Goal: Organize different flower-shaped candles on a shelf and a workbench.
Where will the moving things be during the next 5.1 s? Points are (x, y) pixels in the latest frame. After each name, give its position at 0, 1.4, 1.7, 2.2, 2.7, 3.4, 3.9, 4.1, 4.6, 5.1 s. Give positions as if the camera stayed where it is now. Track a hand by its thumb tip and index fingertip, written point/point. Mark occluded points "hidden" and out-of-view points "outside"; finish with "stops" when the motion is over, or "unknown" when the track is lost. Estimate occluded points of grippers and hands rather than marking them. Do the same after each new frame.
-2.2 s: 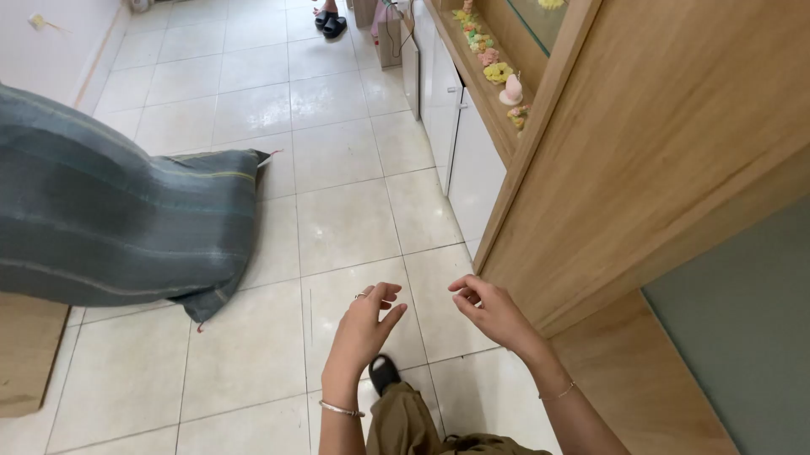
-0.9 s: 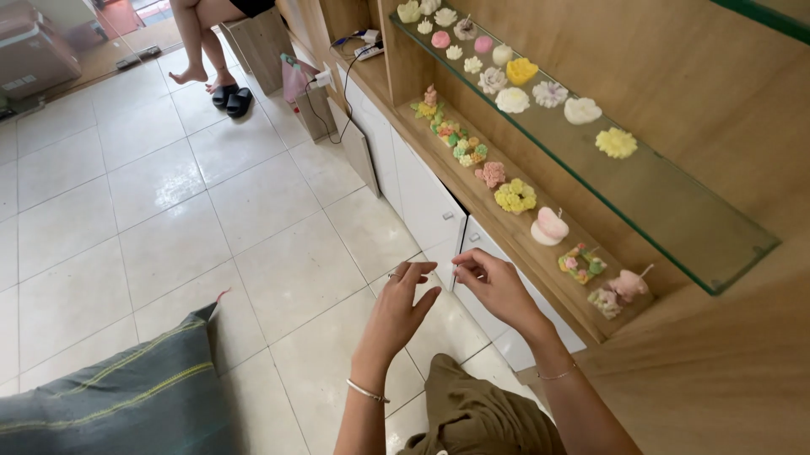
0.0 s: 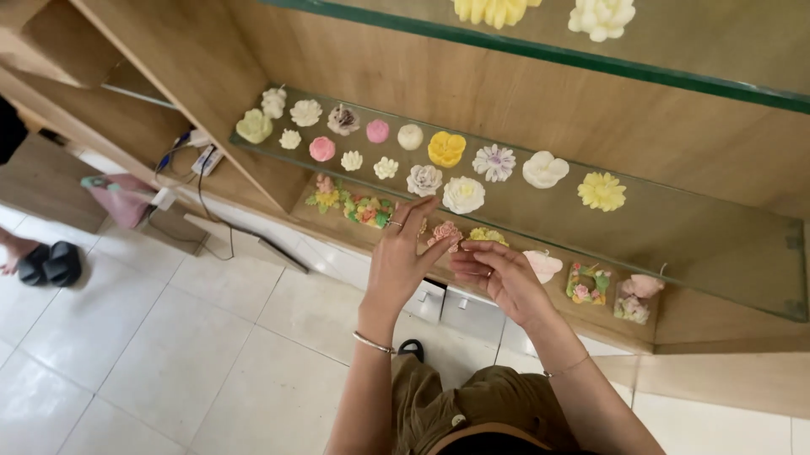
white rose candle with yellow center: (463, 195) (495, 216) (570, 305) outside outside outside outside hidden hidden hidden
left hand: (452, 238)/(435, 200) (492, 245)/(500, 199) (562, 332)/(591, 286) outside outside outside outside unknown
right hand: (482, 252)/(464, 247) (531, 260)/(514, 242) (607, 338)/(579, 300) outside outside outside unknown

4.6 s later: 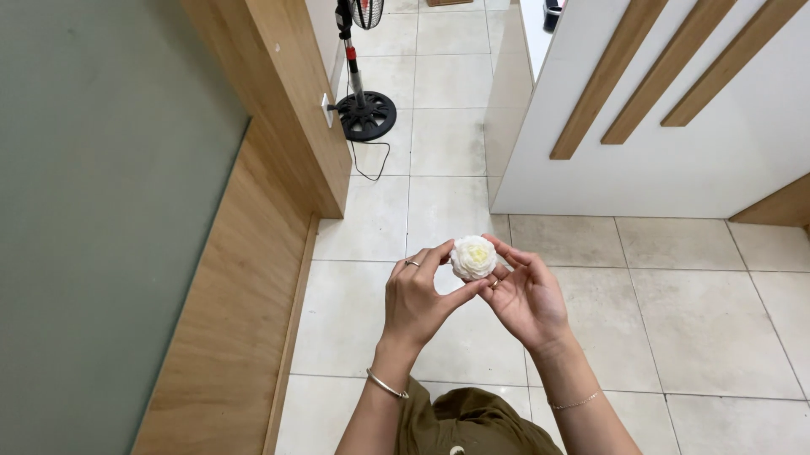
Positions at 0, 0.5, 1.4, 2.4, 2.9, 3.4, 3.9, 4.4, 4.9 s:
white rose candle with yellow center: (473, 257) (448, 122) outside outside outside outside outside outside outside
left hand: (483, 286)/(454, 246) (451, 133)/(434, 108) outside outside outside outside outside outside outside
right hand: (516, 251)/(483, 238) (481, 120)/(460, 116) outside outside outside outside outside outside outside

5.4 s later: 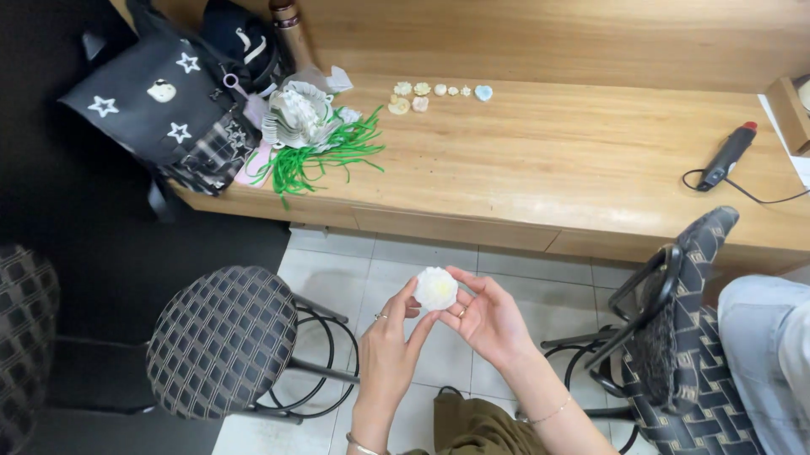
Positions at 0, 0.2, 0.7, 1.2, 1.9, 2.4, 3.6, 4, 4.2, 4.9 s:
white rose candle with yellow center: (435, 288) (457, 228) (450, 115) (425, 68) (440, 87) (439, 96) (436, 101) stops
left hand: (435, 316)/(412, 280) (453, 274)/(435, 238) (413, 190)/(413, 181) (366, 150)/(367, 147) (379, 134)/(377, 133) (370, 145)/(368, 145) (376, 142)/(372, 141) (374, 142)/(371, 140) (372, 143)/(368, 141) (377, 140)/(374, 137)
right hand: (475, 276)/(447, 271) (494, 238)/(470, 231) (493, 152)/(479, 147) (457, 114)/(457, 111) (467, 110)/(454, 113) (459, 107)/(450, 114) (456, 108)/(451, 120) (459, 111)/(454, 123) (462, 115)/(455, 127) (455, 151)/(444, 152)

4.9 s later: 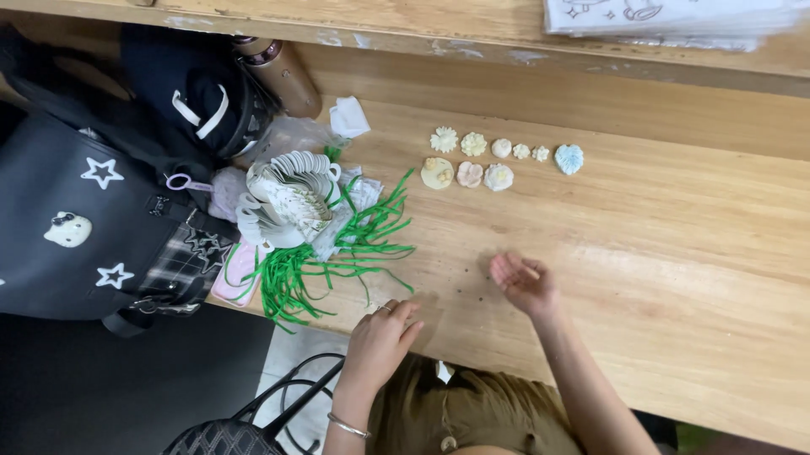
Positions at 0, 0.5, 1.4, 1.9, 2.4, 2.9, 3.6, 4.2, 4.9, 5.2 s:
left hand: (419, 324)/(413, 309) (449, 314)/(438, 301) outside outside outside outside outside outside unknown
right hand: (523, 261)/(505, 253) (502, 230)/(479, 224) outside outside outside outside outside outside outside unknown

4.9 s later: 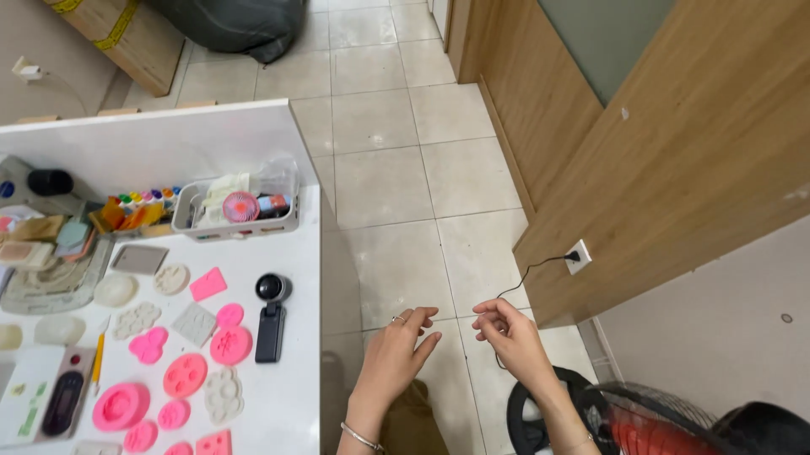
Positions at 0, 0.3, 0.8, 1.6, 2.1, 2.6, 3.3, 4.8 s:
left hand: (438, 335)/(432, 316) (405, 201)/(401, 192) (404, 98)/(401, 85) outside outside outside outside outside
right hand: (482, 318)/(476, 310) (454, 209)/(448, 206) (435, 113)/(431, 113) outside outside outside outside outside

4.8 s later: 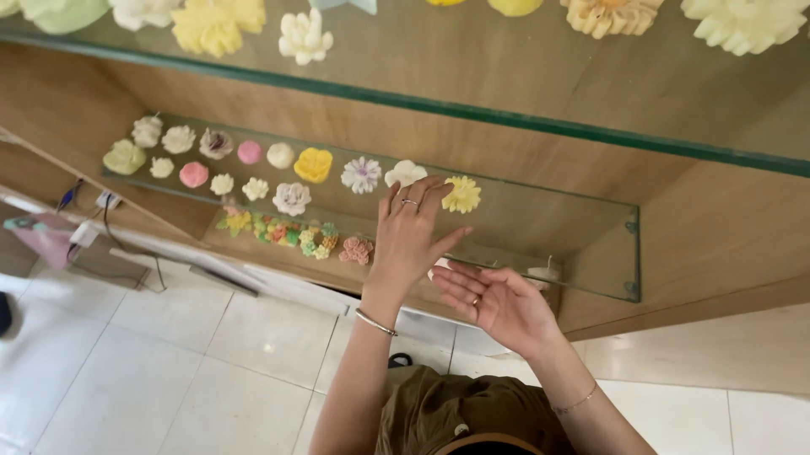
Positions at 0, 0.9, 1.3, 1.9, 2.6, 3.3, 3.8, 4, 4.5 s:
yellow daisy candle: (462, 193) (470, 202) (503, 303) outside outside outside outside outside hidden
left hand: (465, 229)/(448, 186) (469, 222)/(469, 183) (491, 329)/(522, 280) outside outside outside outside outside unknown
right hand: (487, 271)/(449, 263) (473, 285)/(455, 262) (525, 345)/(509, 313) outside outside outside outside unknown

